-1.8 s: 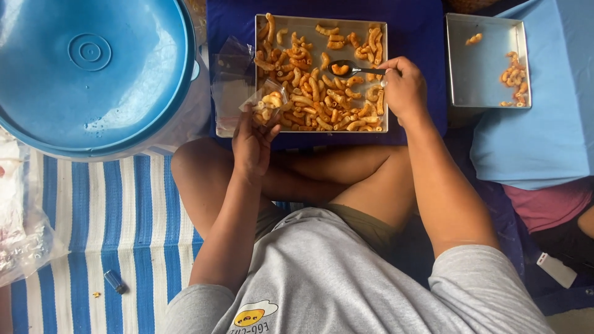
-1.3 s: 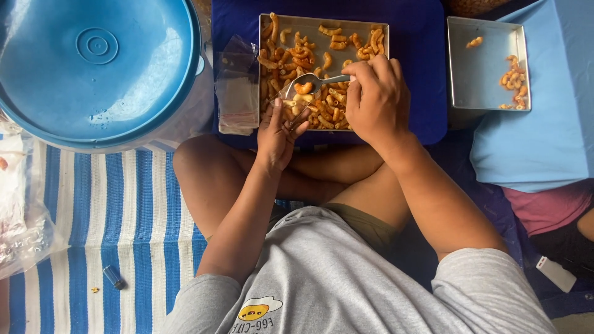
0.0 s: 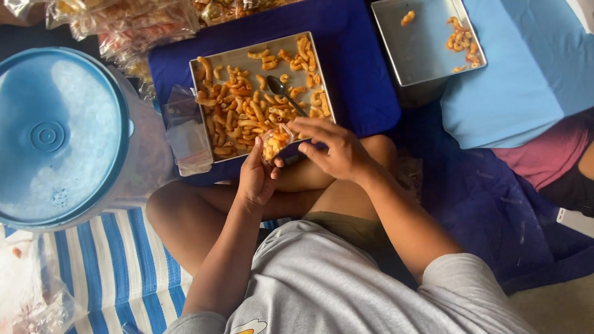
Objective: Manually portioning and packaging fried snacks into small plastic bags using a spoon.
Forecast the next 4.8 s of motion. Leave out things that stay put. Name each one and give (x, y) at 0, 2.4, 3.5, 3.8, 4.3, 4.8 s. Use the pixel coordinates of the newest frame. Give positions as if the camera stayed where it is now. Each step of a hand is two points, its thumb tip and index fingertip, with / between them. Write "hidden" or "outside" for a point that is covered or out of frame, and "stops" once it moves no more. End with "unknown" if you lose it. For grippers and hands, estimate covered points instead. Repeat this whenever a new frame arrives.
small clear plastic bag: (275, 143) (413, 68) (424, 61) stops
small clear plastic bag: hidden hidden hidden hidden (206, 137) (256, 174)
left hand: (255, 138)/(273, 135) (398, 287)/(402, 300) (304, 215)/(302, 161) (213, 157)/(195, 135) (200, 140)/(196, 133) (248, 191)/(246, 179)
right hand: (299, 145)/(289, 125) (424, 76)/(423, 74) (294, 177)/(272, 157) (258, 222)/(244, 202) (305, 212)/(298, 203) (291, 219)/(288, 195)

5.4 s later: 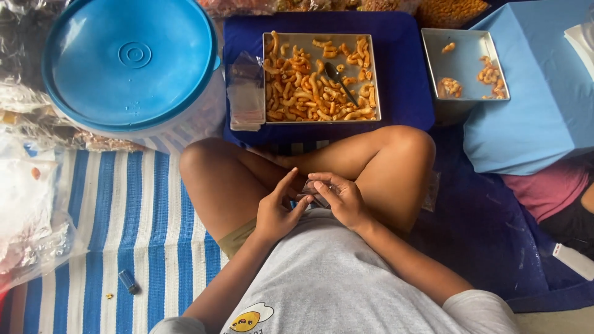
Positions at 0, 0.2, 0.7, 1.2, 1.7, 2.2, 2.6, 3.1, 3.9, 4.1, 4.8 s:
small clear plastic bag: (313, 193) (320, 192) (324, 195) (322, 196) (320, 197) (319, 196) (313, 189) (301, 165) (323, 114) (319, 115) (310, 119)
left hand: (310, 201)/(297, 170) (314, 199)/(311, 183) (327, 210)/(323, 193) (325, 204)/(326, 199) (322, 204)/(321, 198) (317, 203)/(318, 196) (313, 198)/(311, 194) (304, 178)/(304, 179) (322, 127)/(319, 134) (316, 121)/(316, 128) (307, 117)/(309, 114)
right hand: (318, 183)/(311, 176) (323, 181)/(317, 174) (325, 183)/(319, 175) (331, 183)/(324, 175) (330, 183)/(325, 176) (328, 184)/(323, 178) (318, 186)/(321, 167) (304, 182)/(306, 173) (328, 130)/(329, 125) (326, 123)/(329, 115) (318, 110)/(319, 99)

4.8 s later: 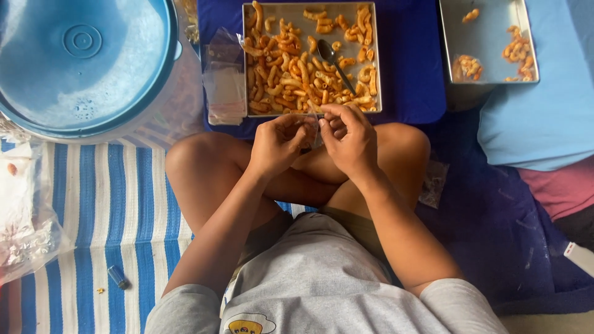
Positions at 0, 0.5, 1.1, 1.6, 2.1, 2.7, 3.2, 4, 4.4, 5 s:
small clear plastic bag: (313, 130) (309, 124) (306, 121) (316, 123) (312, 120) (313, 122) (307, 115) (302, 123) (302, 131) (307, 128)
left hand: (310, 127)/(312, 122) (312, 115)/(310, 114) (312, 113)/(308, 117) (321, 120)/(312, 117) (313, 118)/(307, 125) (313, 120)/(306, 128) (291, 104)/(289, 95) (280, 101)/(299, 92) (283, 104)/(297, 91) (293, 110)/(306, 96)
right hand: (322, 121)/(323, 109) (319, 117)/(319, 90) (317, 126)/(312, 101) (325, 116)/(313, 107) (320, 121)/(327, 116) (325, 126)/(313, 122) (318, 123)/(306, 107) (300, 138)/(289, 121) (300, 144)/(288, 126) (301, 152)/(298, 118)

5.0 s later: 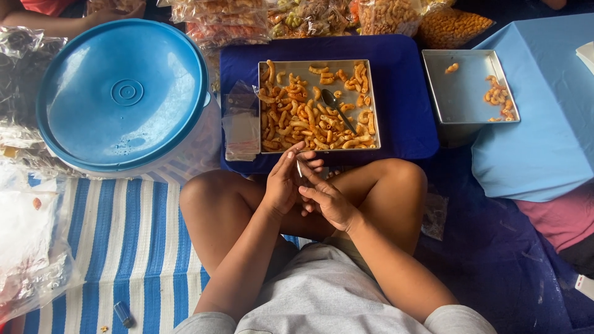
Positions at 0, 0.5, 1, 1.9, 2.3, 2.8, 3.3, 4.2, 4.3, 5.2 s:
metal spoon: (338, 109) (338, 109) (338, 109) (332, 97) (325, 99) (318, 104) (300, 123) (293, 126) (294, 127) (333, 104)
small clear plastic bag: (303, 169) (306, 169) (294, 157) (264, 132) (265, 129) (278, 126) (289, 133) (281, 130) (282, 131) (285, 133)
left hand: (290, 154)/(301, 142) (295, 157)/(300, 144) (283, 145)/(286, 139) (248, 121)/(250, 117) (248, 122)/(249, 117) (261, 121)/(262, 119) (271, 123)/(272, 119) (283, 125)/(278, 125) (284, 126)/(278, 126) (281, 131)/(275, 130)
right hand: (298, 189)/(295, 161) (300, 182)/(298, 156) (316, 171)/(309, 156) (348, 106)/(349, 106) (340, 104)/(334, 103) (342, 105)/(337, 104) (323, 121)/(316, 120) (314, 125)/(308, 123) (317, 126)/(311, 123) (357, 111)/(349, 103)

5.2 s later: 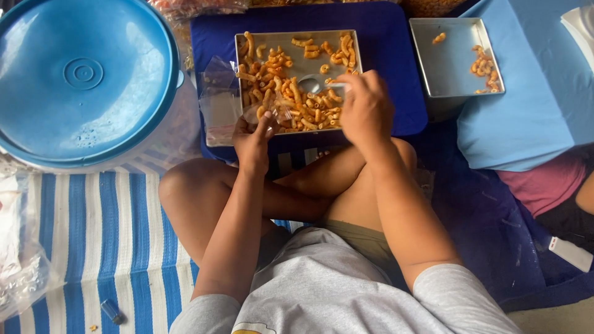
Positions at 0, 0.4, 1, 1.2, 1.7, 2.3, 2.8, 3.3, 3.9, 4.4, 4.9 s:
metal spoon: (327, 85) (338, 66) (304, 63) (308, 64) (299, 83) (294, 96) (291, 80) (347, 55) (298, 56) (320, 62) (318, 72)
small clear plastic bag: (270, 115) (247, 103) (243, 103) (246, 104) (258, 101) (277, 115) (268, 112) (254, 105) (249, 105) (257, 104) (268, 106)
left hand: (266, 113)/(259, 111) (244, 108)/(238, 107) (234, 108)/(237, 106) (236, 108)/(239, 105) (250, 107)/(254, 103) (262, 110)/(272, 103) (265, 111)/(265, 106) (256, 112)/(249, 105) (238, 111)/(239, 104) (242, 111)/(245, 102) (251, 110)/(257, 100)
right hand: (350, 92)/(342, 83) (353, 73)/(349, 68) (326, 71)/(315, 67) (331, 71)/(320, 66) (327, 77)/(316, 77) (316, 83)/(309, 87) (322, 67)/(312, 69) (364, 59)/(359, 57) (314, 57)/(306, 56) (344, 61)/(335, 59) (343, 68)/(333, 66)

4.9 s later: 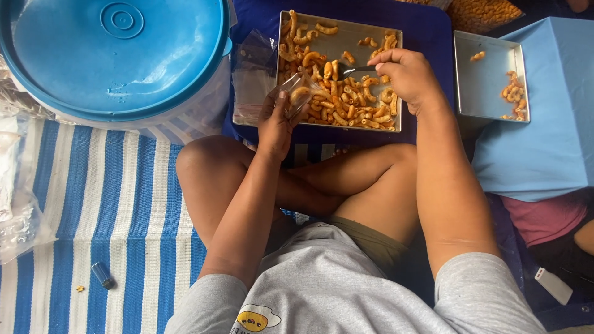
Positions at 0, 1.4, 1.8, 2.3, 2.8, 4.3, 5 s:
metal spoon: (355, 70) (333, 69) (330, 69) (321, 82) (353, 60) (361, 65) (377, 81)
small clear plastic bag: (297, 95) (298, 95) (293, 94) (290, 98) (276, 89) stops
left hand: (281, 95)/(286, 86) (283, 93)/(292, 81) (277, 93)/(288, 81) (275, 94)/(287, 85) (261, 94)/(270, 86) (262, 92)/(273, 85) (262, 92)/(267, 87)
right hand: (381, 70)/(371, 66) (362, 64)/(354, 64) (360, 69)/(349, 70) (353, 80)/(342, 76) (379, 65)/(372, 60) (380, 74)/(374, 68) (391, 92)/(388, 86)

